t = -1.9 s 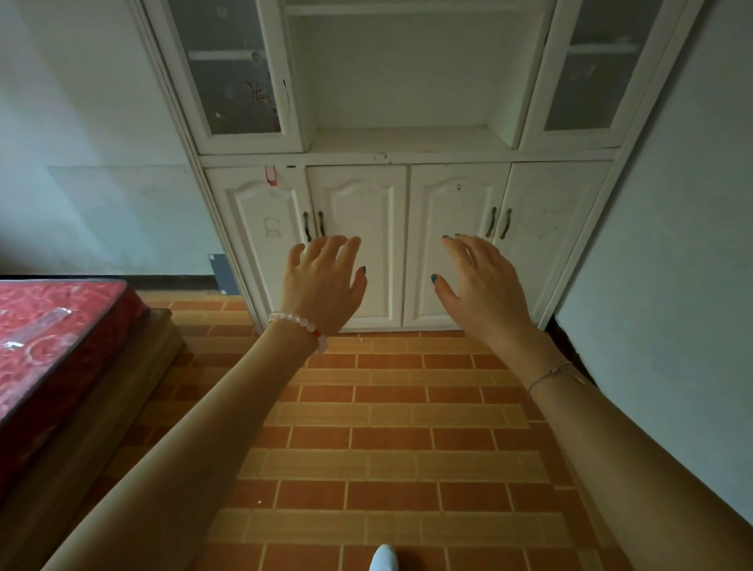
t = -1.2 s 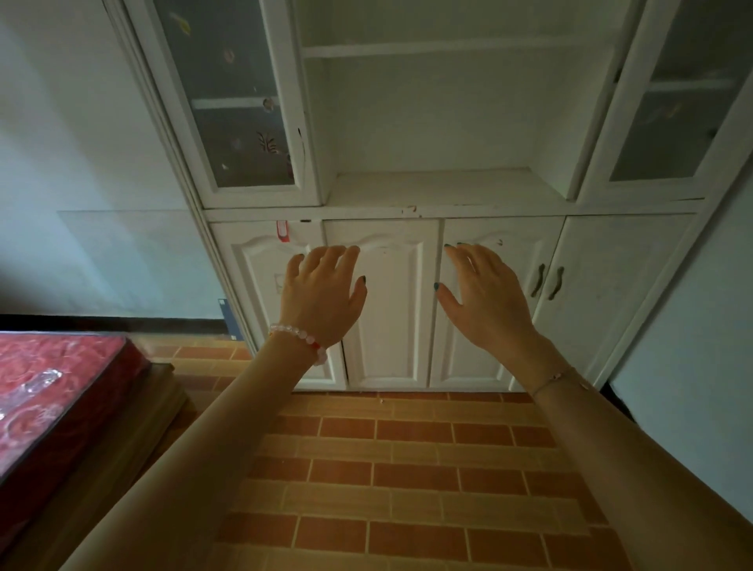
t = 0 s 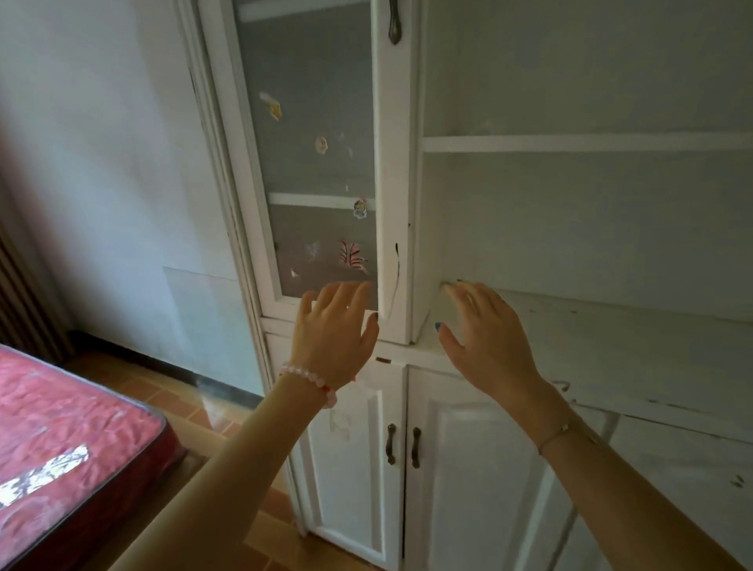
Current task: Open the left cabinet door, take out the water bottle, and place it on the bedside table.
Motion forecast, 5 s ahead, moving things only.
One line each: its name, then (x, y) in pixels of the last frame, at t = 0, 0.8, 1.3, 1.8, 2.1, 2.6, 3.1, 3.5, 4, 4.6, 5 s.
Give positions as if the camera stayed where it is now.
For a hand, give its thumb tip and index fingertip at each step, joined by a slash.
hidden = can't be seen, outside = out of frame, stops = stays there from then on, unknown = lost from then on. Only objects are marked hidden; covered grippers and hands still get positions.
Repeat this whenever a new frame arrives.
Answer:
white glass cabinet door with butterfly sticker: (315, 135) (315, 135) (315, 135) outside outside (209, 74) (107, 93) (90, 70) (196, 195) stops
left hand: (370, 320)/(364, 296) (344, 162)/(346, 145) (378, 56)/(398, 16) (387, 23)/outside (359, 11)/outside outside outside outside outside (196, 243)/(205, 216) (284, 278)/(287, 258)
right hand: (441, 322)/(453, 287) (393, 160)/(411, 137) (427, 122)/(440, 96) (425, 140)/(437, 114) (406, 150)/(418, 125) (339, 174)/(353, 130) (235, 200)/(243, 154) (174, 202)/(181, 157) (173, 221)/(188, 176) (252, 250)/(266, 210) (331, 280)/(345, 253)

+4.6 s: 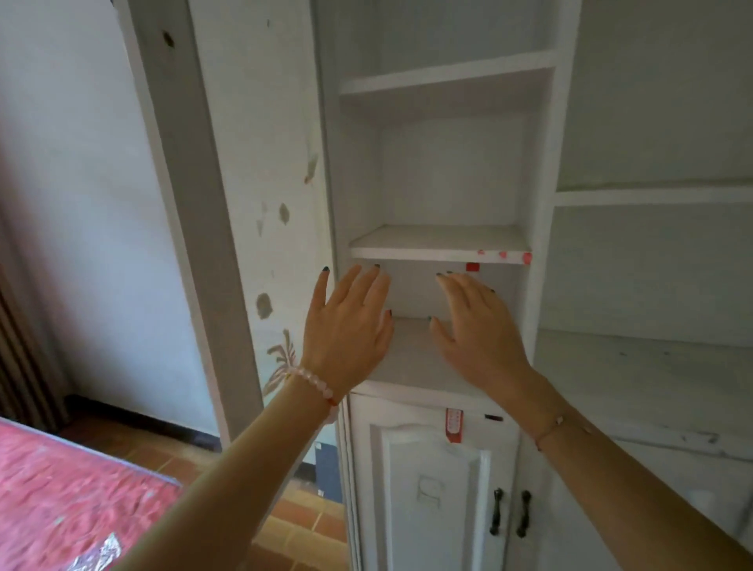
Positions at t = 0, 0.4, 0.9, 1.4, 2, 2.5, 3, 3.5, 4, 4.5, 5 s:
water bottle with red cap and label: (473, 273) (473, 273) (473, 273) (473, 273) (460, 295) (457, 294) (448, 312) (489, 366) (434, 526) hidden hidden
left hand: (384, 310)/(379, 280) (449, 341)/(437, 318) (449, 374)/(440, 348) (425, 340)/(419, 326) (425, 333)/(422, 322) (421, 330)/(417, 321) (440, 324)/(442, 310) (446, 352)/(458, 349) (349, 497)/(366, 486) unknown
right hand: (433, 314)/(442, 271) (490, 340)/(497, 310) (492, 366)/(498, 338) (459, 339)/(466, 316) (455, 310)/(477, 298) (453, 305)/(472, 299) (436, 343)/(455, 328) (453, 398)/(467, 370) (377, 553)/(378, 490) unknown

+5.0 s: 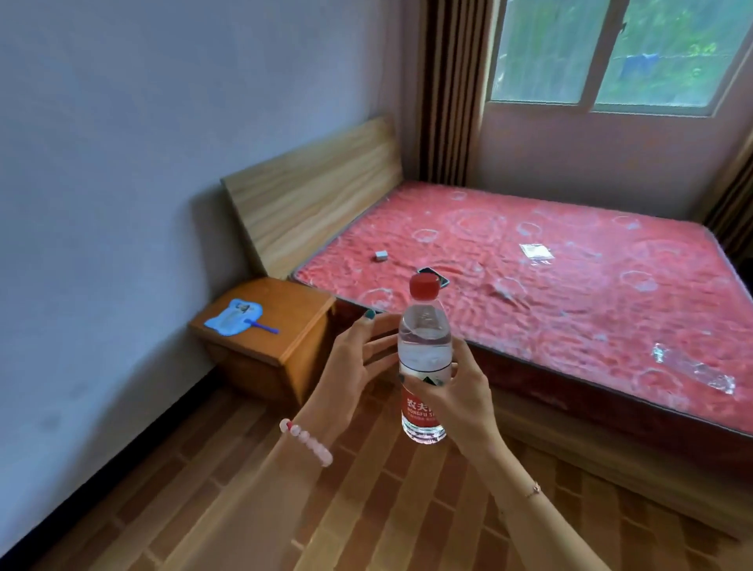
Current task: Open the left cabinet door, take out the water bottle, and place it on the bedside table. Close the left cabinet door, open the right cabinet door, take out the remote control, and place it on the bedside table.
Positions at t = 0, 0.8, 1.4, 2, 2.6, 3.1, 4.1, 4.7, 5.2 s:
water bottle with red cap and label: (425, 360) (314, 255) (282, 237) (256, 247) (262, 265) (270, 269) stops
left hand: (370, 317)/(404, 317) (281, 238)/(299, 232) (256, 228)/(266, 227) (233, 243)/(242, 241) (244, 261)/(252, 261) (249, 276)/(246, 279) (236, 220)/(230, 218) (290, 201)/(291, 193) (357, 235)/(370, 221)
right hand: (398, 381)/(426, 337) (307, 270)/(312, 247) (275, 249)/(281, 231) (251, 255)/(254, 246) (262, 272)/(261, 264) (269, 276)/(268, 267) (267, 209)/(268, 205) (304, 200)/(311, 188) (376, 236)/(398, 218)

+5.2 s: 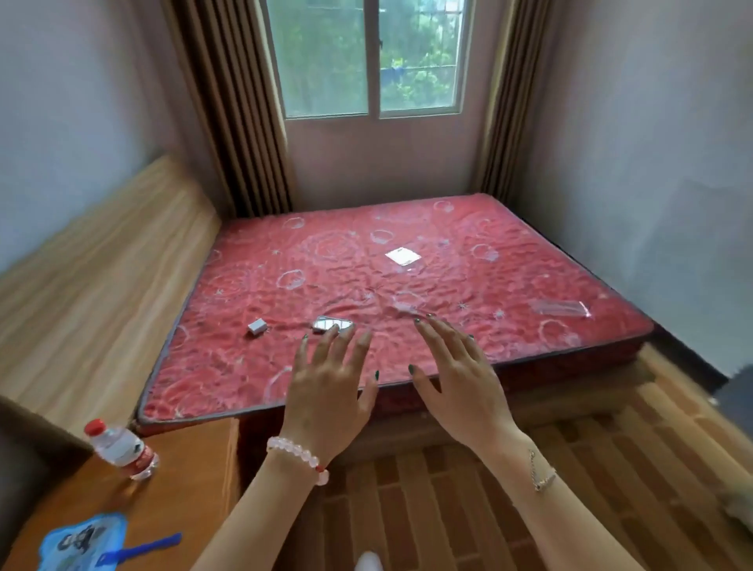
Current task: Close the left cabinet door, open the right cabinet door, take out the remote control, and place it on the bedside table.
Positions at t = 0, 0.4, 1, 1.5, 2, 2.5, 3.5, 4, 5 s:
left hand: (374, 374)/(367, 337) (652, 384)/(638, 345) outside outside outside outside outside outside outside
right hand: (410, 364)/(417, 319) (711, 395)/(740, 349) outside outside outside outside outside unknown

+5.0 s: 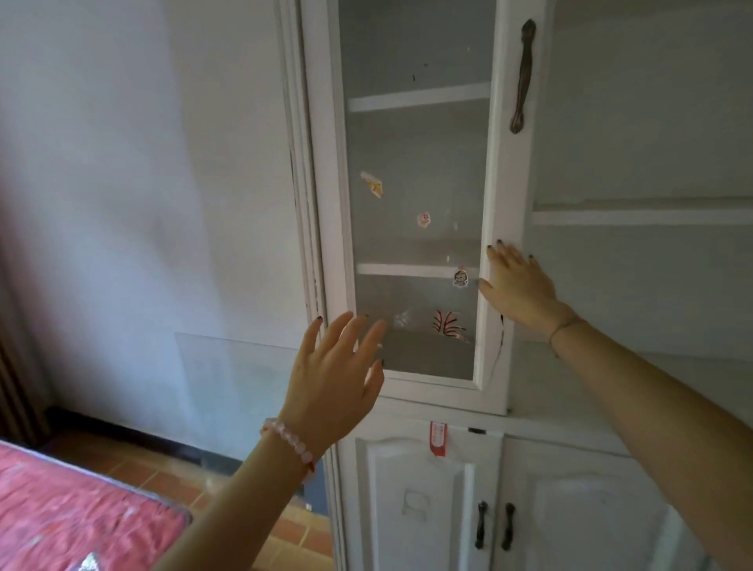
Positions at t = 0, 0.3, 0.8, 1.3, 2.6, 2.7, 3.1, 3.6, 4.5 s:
white glass cabinet door with butterfly sticker: (418, 165) (374, 208) (374, 208) (374, 208) hidden hidden hidden hidden hidden
left hand: (379, 360)/(373, 332) (369, 381)/(366, 346) (426, 505)/(427, 451) outside outside outside outside outside outside
right hand: (481, 276)/(492, 243) (464, 338)/(466, 310) (507, 536)/(540, 473) outside outside outside outside outside outside

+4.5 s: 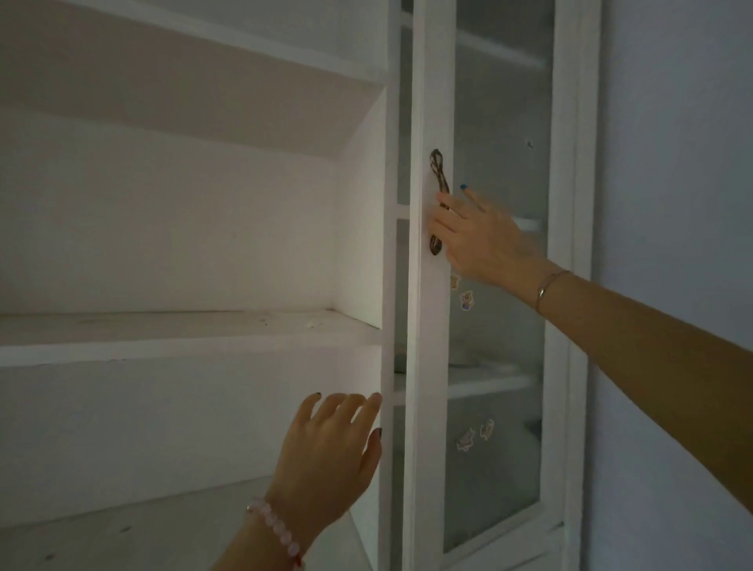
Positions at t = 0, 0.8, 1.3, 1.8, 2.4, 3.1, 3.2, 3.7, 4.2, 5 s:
white glass cabinet door with small cartoon stickers: (494, 247) (621, 284) (727, 276) (669, 361) stops
left hand: (377, 430)/(375, 409) (488, 475)/(481, 444) (716, 536)/(654, 482) outside/(711, 506) outside/(565, 530) (493, 550)/(477, 510) (499, 530)/(481, 495) (479, 455)/(466, 435) (472, 430)/(461, 413) (469, 428)/(464, 409)
right hand: (450, 236)/(440, 221) (716, 228)/(668, 202) outside outside outside/(679, 479) (571, 526)/(566, 472) (566, 511)/(559, 463) (519, 437)/(514, 404) (498, 365)/(504, 340) (512, 362)/(516, 344)

